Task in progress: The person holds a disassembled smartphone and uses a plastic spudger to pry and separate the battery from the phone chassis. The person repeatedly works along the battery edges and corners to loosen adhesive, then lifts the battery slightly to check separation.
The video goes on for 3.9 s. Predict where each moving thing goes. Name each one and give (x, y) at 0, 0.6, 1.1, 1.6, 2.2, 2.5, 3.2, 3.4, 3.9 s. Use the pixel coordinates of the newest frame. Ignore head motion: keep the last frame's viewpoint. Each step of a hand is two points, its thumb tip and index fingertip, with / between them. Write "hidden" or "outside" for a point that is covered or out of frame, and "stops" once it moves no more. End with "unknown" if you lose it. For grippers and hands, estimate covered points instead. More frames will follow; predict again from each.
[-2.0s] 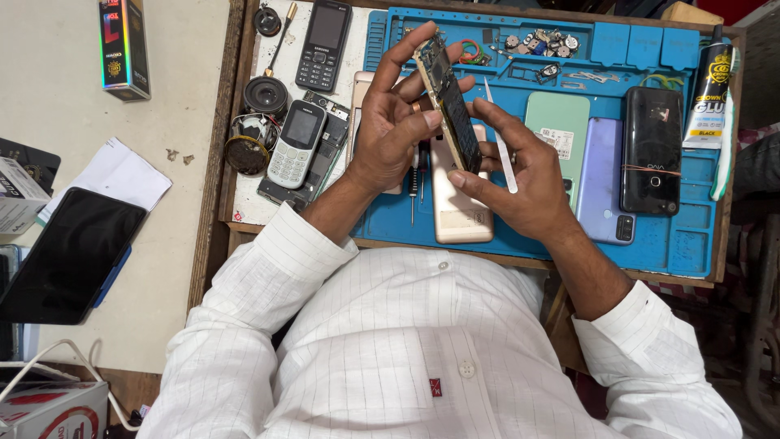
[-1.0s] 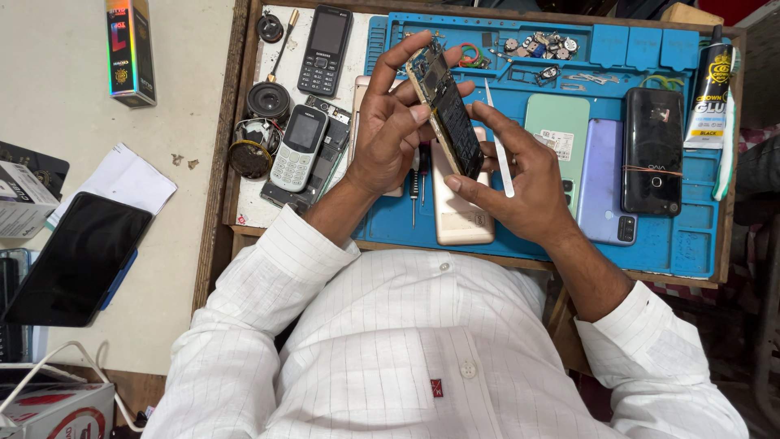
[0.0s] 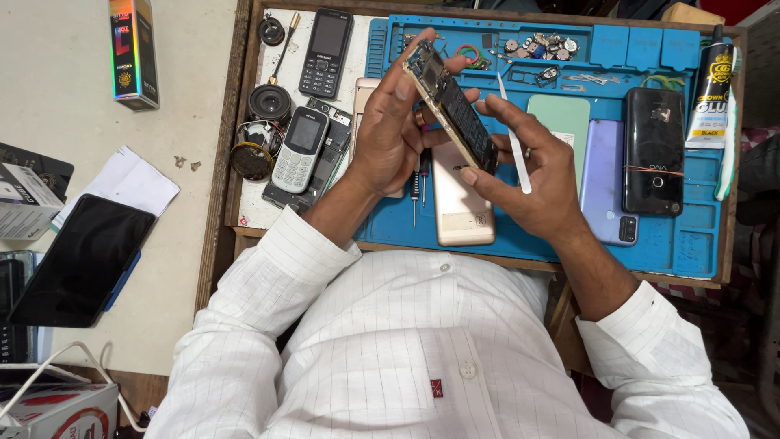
disassembled smartphone with exposed battery: (451, 106) (452, 105) (464, 121) (464, 116) (436, 95) (433, 98) (422, 97) (422, 98) (427, 108)
thin flat silver pry tool: (516, 141) (539, 120) (535, 194) (518, 187) (537, 181) (543, 179) (542, 186) (546, 170) (554, 120)
left hand: (403, 85)/(426, 34) (388, 73)/(430, 41) (422, 105)/(454, 55) (433, 120)/(460, 62) (377, 69)/(414, 36) (367, 66)/(409, 36) (341, 54)/(410, 38) (341, 55)/(410, 38) (357, 48)/(425, 39)
right hand: (469, 177)/(491, 99) (484, 159)/(524, 91) (530, 191)/(491, 153) (486, 175)/(471, 147) (498, 167)/(483, 161) (507, 169)/(494, 169) (499, 179)/(488, 176) (505, 161)/(502, 152) (532, 127)/(507, 137)

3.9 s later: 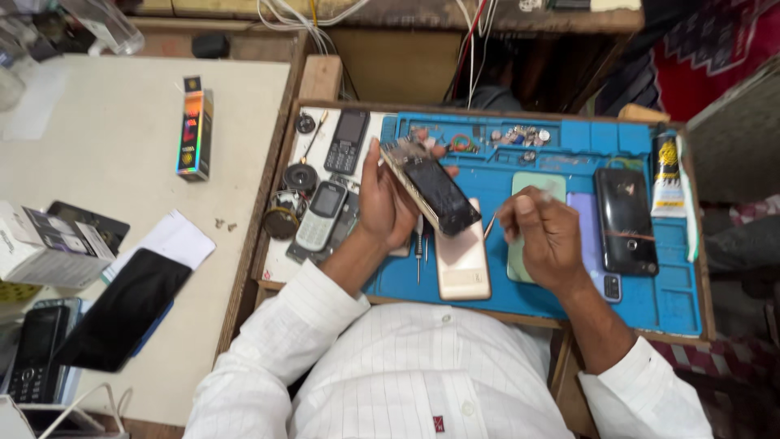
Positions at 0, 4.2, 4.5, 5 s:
disassembled smartphone with exposed battery: (429, 187) (465, 193) (464, 204) (453, 212)
thin flat silver pry tool: (536, 195) (504, 201) (505, 207) (493, 216)
left hand: (371, 141)/(426, 134) (124, 425)/outside (418, 142)/(406, 103) (421, 168)/(436, 154)
right hand: (517, 201)/(498, 210) (491, 210)/(480, 223) (492, 218)/(474, 222) (482, 228)/(468, 238)

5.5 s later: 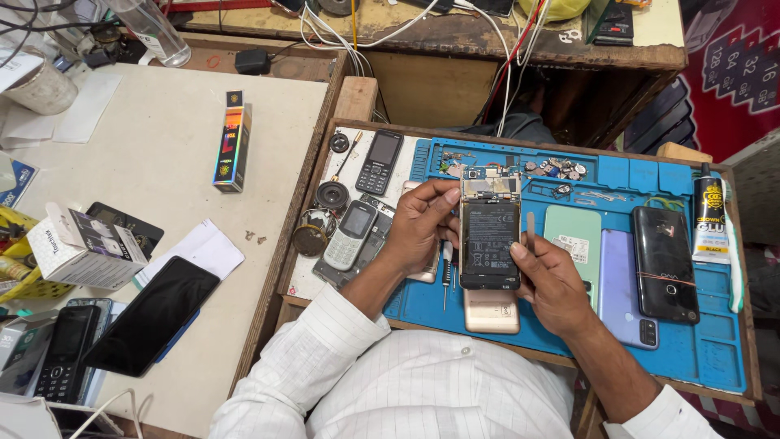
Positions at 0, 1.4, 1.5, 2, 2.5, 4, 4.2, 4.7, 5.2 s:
disassembled smartphone with exposed battery: (490, 230) (495, 230) (490, 234) (475, 243) (484, 232) (476, 256) (472, 258) (471, 254) (467, 232)
thin flat silver pry tool: (530, 235) (533, 232) (526, 236) (509, 246) (523, 238) (551, 237) (547, 238) (548, 235) (510, 261)
left hand: (453, 193)/(467, 193) (456, 207)/(459, 211) (452, 202)/(455, 206) (436, 186)/(442, 190) (455, 197)/(470, 182) (468, 233)/(486, 205) (465, 232)/(484, 206) (466, 226)/(484, 201) (457, 209)/(466, 180)
right hand: (520, 246)/(497, 250) (522, 244)/(498, 246) (517, 249)/(494, 252) (503, 262)/(475, 259) (512, 251)/(491, 256) (536, 244)/(521, 250) (533, 245)/(517, 251) (531, 243)/(515, 247) (488, 271)/(479, 273)

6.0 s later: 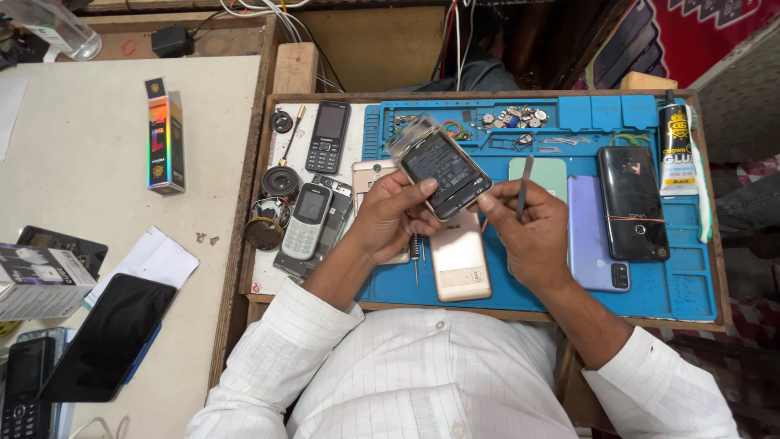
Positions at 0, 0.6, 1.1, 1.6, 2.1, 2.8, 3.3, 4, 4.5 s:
disassembled smartphone with exposed battery: (439, 168) (431, 163) (429, 164) (414, 156) (409, 162) (409, 169) (408, 163) (417, 167) (426, 171)
thin flat silver pry tool: (523, 193) (492, 208) (491, 214) (487, 222) (484, 217) (477, 228) (489, 234) (521, 211) (509, 218)
right hand: (487, 204)/(484, 196) (455, 226)/(454, 215) (461, 221)/(456, 219) (461, 220)/(465, 205) (468, 215)/(472, 207) (465, 220)/(474, 217) (472, 226)/(477, 220) (476, 219)/(472, 219) (459, 233)/(460, 228)

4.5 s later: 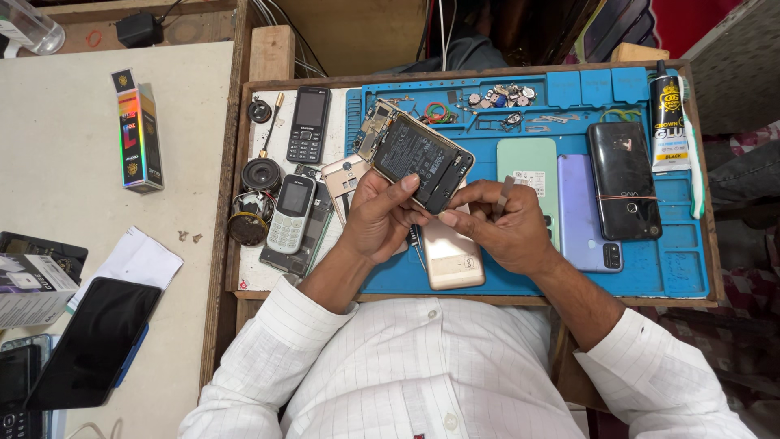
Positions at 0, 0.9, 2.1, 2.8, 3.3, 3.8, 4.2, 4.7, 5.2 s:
disassembled smartphone with exposed battery: (413, 156) (411, 156) (404, 153) (399, 152) stops
thin flat silver pry tool: (501, 201) (502, 201) (522, 196) (529, 197) (523, 197) (523, 196) (522, 209) (515, 211) (516, 202)
left hand: (409, 177)/(426, 181) (412, 179)/(426, 172) (399, 169)/(415, 161) (402, 175)/(416, 162) (399, 171)/(418, 161) (398, 172)/(416, 165) (397, 175)/(414, 166) (400, 177)/(415, 165) (396, 173)/(408, 159)
right hand: (450, 219)/(450, 213) (458, 208)/(451, 208) (525, 164)/(471, 195) (510, 193)/(485, 183) (498, 193)/(476, 183) (498, 193)/(478, 185) (488, 202)/(474, 188) (481, 200)/(472, 183) (490, 198)/(479, 175)

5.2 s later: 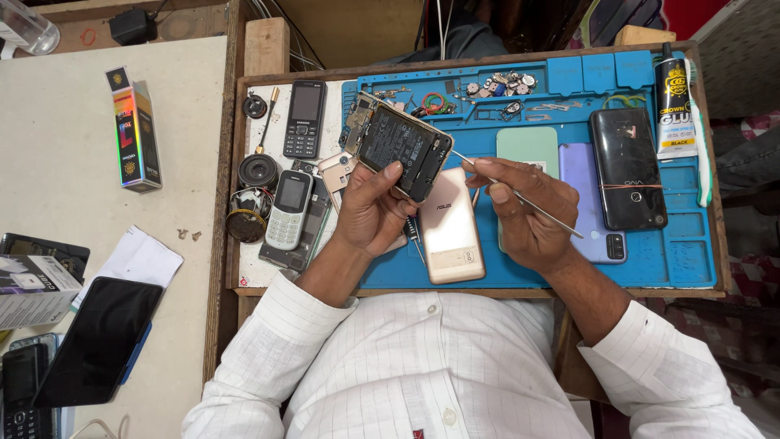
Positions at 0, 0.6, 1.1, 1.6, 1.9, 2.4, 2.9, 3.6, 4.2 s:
disassembled smartphone with exposed battery: (396, 146) (376, 155) (373, 153) (393, 171) (385, 163) (382, 160) (405, 180) (422, 185) (390, 169)
thin flat silver pry tool: (518, 194) (509, 212) (508, 215) (495, 220) (503, 224) (503, 219) (508, 225) (518, 200) (470, 238)
left hand: (396, 165)/(408, 150) (362, 145)/(386, 142) (371, 153)/(382, 150) (408, 180)/(406, 169) (396, 171)/(399, 166) (391, 168)/(394, 164) (423, 196)/(425, 183) (439, 194)/(456, 176) (335, 139)/(398, 114)
right hand: (492, 190)/(480, 166) (479, 204)/(464, 189) (478, 203)/(464, 186) (463, 207)/(453, 188) (472, 212)/(461, 194) (472, 208)/(463, 190) (474, 210)/(464, 195) (490, 193)/(480, 170) (447, 233)/(431, 224)

